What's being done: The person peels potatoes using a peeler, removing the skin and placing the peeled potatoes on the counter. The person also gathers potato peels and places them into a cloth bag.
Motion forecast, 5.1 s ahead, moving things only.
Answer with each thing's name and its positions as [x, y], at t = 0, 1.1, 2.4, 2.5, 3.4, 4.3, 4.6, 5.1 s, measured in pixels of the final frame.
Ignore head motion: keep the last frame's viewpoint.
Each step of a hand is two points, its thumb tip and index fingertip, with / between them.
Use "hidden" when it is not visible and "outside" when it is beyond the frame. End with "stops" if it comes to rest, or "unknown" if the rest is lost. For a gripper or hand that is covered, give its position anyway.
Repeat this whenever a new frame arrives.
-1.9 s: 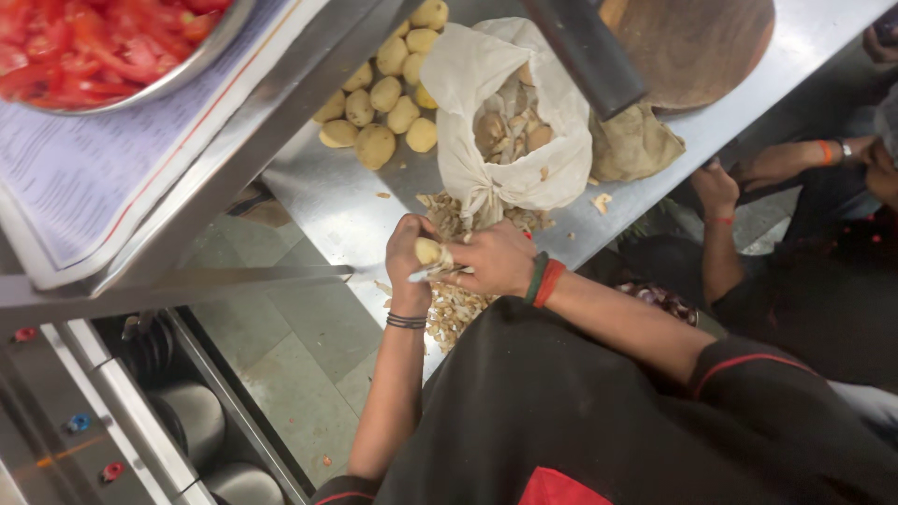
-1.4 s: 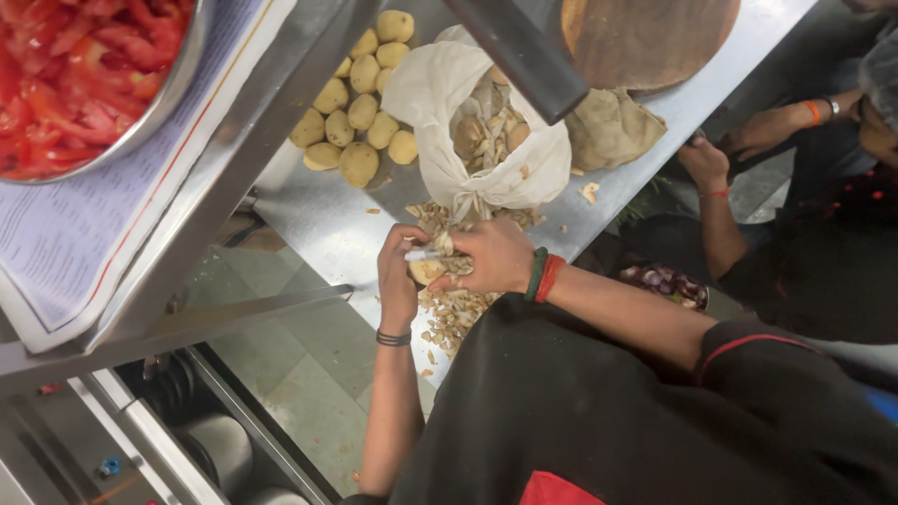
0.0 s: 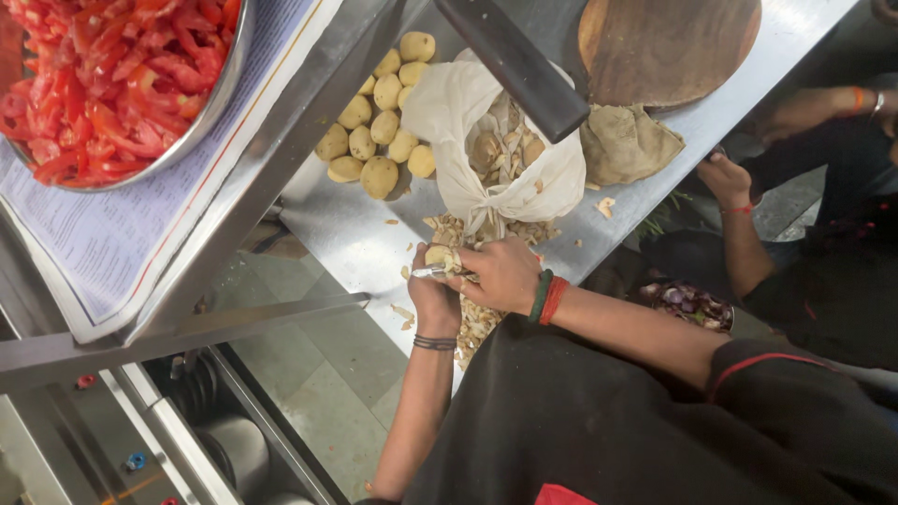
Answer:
metal peeler with red handle: [435, 272] [444, 284] [459, 250] [461, 265] [456, 244] [450, 247] [450, 260] [449, 278]
small potato: [441, 258] [437, 266] [448, 260] [450, 272] [450, 259] [452, 266] [450, 276] [450, 256]
right hand: [442, 277]/[439, 254] [451, 290]/[457, 261] [455, 282]/[476, 263] [453, 288]/[473, 265] [447, 287]/[473, 263] [453, 294]/[473, 256] [456, 304]/[469, 261] [455, 288]/[470, 260]

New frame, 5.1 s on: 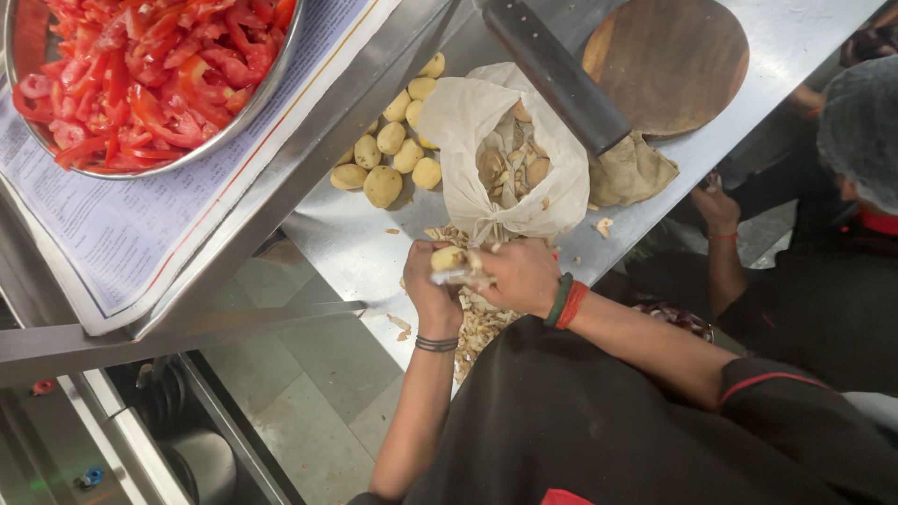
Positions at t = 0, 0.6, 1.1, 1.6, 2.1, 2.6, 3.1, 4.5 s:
metal peeler with red handle: [453, 278] [456, 251] [464, 263] [489, 282] [514, 279] [520, 267] [525, 262] [430, 265]
small potato: [448, 260] [445, 267] [454, 246] [420, 191] [383, 132] stops
white cloth bag: [508, 154] [508, 154] [508, 154] [510, 151] [526, 142] [538, 144] [538, 143] [468, 169]
left hand: [428, 250]/[441, 253] [419, 252]/[436, 252] [425, 244]/[441, 242] [498, 195]/[479, 167] [539, 173]/[540, 163] [563, 188]/[563, 154] [534, 124]/[555, 99] [386, 258]/[423, 251]
right hand: [459, 288]/[475, 261] [453, 287]/[479, 258] [471, 280]/[486, 270] [498, 290]/[493, 274] [520, 292]/[517, 277] [527, 283]/[527, 270] [533, 273]/[527, 271] [449, 275]/[461, 289]

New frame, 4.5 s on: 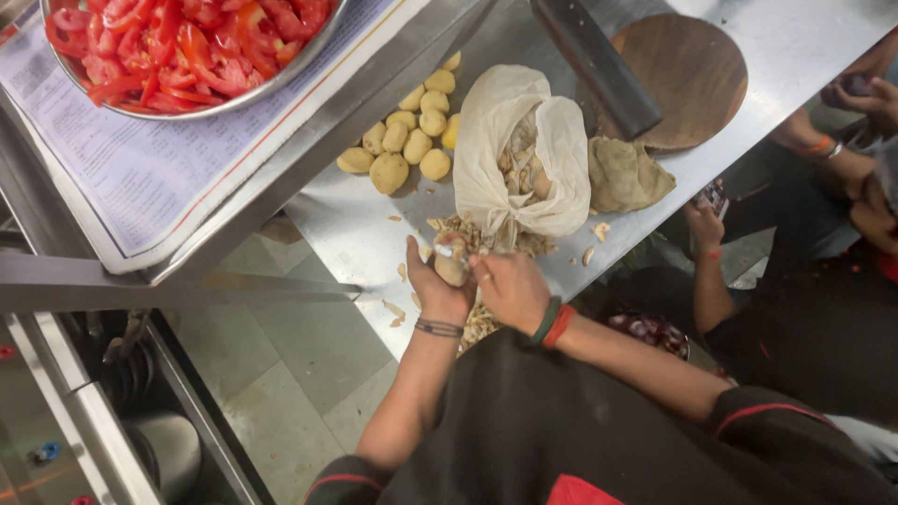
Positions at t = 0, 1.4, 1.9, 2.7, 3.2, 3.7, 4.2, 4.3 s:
metal peeler with red handle: [455, 252] [434, 280] [443, 260] [457, 237] [458, 239] [473, 242] stops
left hand: [407, 243]/[444, 241] [388, 241]/[428, 236] [393, 240]/[436, 248] [394, 230]/[433, 232] [422, 243]/[445, 231] [418, 233]/[451, 230] [428, 235]/[455, 227] [431, 235]/[454, 230]
right hand: [472, 263]/[481, 279] [456, 280]/[469, 288] [464, 264]/[469, 272] [482, 252]/[481, 264] [457, 280]/[469, 240] [457, 300]/[476, 258] [456, 302]/[455, 238] [454, 298]/[470, 248]

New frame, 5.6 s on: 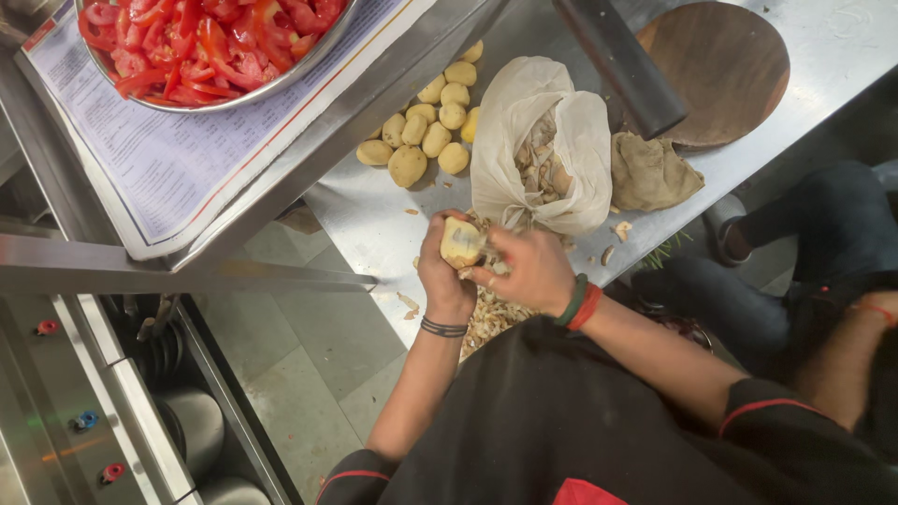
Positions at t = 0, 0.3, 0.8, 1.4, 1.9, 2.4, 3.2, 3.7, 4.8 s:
metal peeler with red handle: [477, 244] [489, 227] [472, 245] [481, 229] [475, 256] [465, 259] [495, 227] stops
left hand: [436, 220]/[456, 217] [460, 225]/[484, 214] [444, 225]/[469, 218] [448, 224]/[476, 218] [434, 224]/[470, 222] [431, 218]/[465, 217] [438, 216]/[467, 209] [446, 223]/[471, 219] [443, 224]/[470, 227]
right hand: [472, 274]/[493, 244] [472, 287]/[479, 237] [465, 275]/[489, 241] [472, 286]/[480, 227] [473, 277]/[487, 245] [469, 273]/[482, 243] [472, 275]/[491, 230] [467, 279]/[492, 241] [472, 281]/[502, 237]

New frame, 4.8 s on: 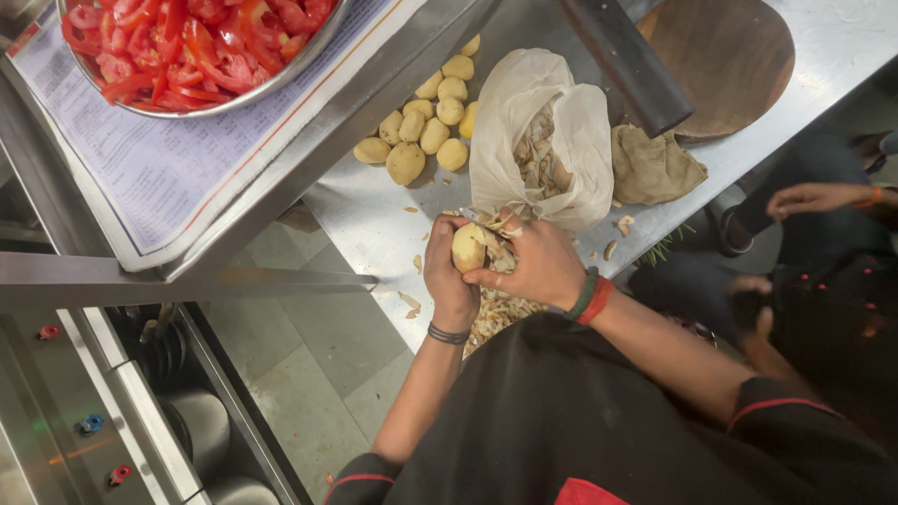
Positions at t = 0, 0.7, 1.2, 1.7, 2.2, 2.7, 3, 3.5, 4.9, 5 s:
metal peeler with red handle: [485, 226] [483, 227] [499, 228] [513, 238] [494, 238] [470, 243] [471, 236] [463, 270] [474, 241] [467, 272]
large potato with a dark spot: [470, 248] [472, 252] [450, 251] [457, 259] [443, 248] [462, 256] [466, 262] [464, 249] [466, 256] [462, 249]
left hand: [438, 224]/[466, 226] [446, 221]/[465, 229] [468, 239]/[466, 230] [479, 252]/[465, 234] [461, 243]/[431, 217] [442, 235]/[462, 229] [451, 236]/[468, 234] [444, 236]/[467, 226] [446, 235]/[458, 232] [443, 229]/[455, 228]
right hand: [469, 282]/[498, 235] [475, 283]/[502, 220] [506, 242]/[492, 247] [509, 258]/[520, 240] [517, 250]/[508, 245] [461, 288]/[489, 256] [465, 298]/[497, 251] [463, 286]/[481, 252] [469, 289]/[488, 246] [476, 283]/[491, 254]

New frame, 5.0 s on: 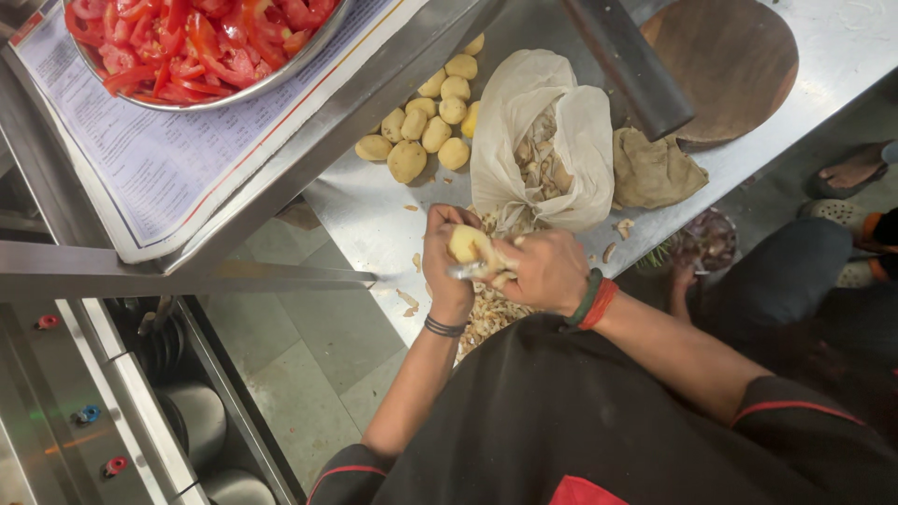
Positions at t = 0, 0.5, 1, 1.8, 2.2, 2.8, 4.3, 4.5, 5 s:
metal peeler with red handle: [473, 269] [496, 249] [483, 273] [485, 235] [477, 262] [476, 271] [479, 258] [489, 233] [488, 244]
left hand: [450, 226]/[462, 225] [458, 228]/[474, 233] [457, 221]/[480, 230] [458, 214]/[477, 242] [458, 215]/[485, 233] [454, 221]/[481, 232] [453, 226]/[479, 231] stops
right hand: [481, 281]/[498, 252] [478, 287]/[492, 246] [484, 276]/[496, 254] [483, 285]/[504, 236] [505, 274]/[494, 243] [487, 279]/[490, 244] [482, 271]/[500, 247] [481, 272]/[503, 248] [490, 295]/[496, 260]

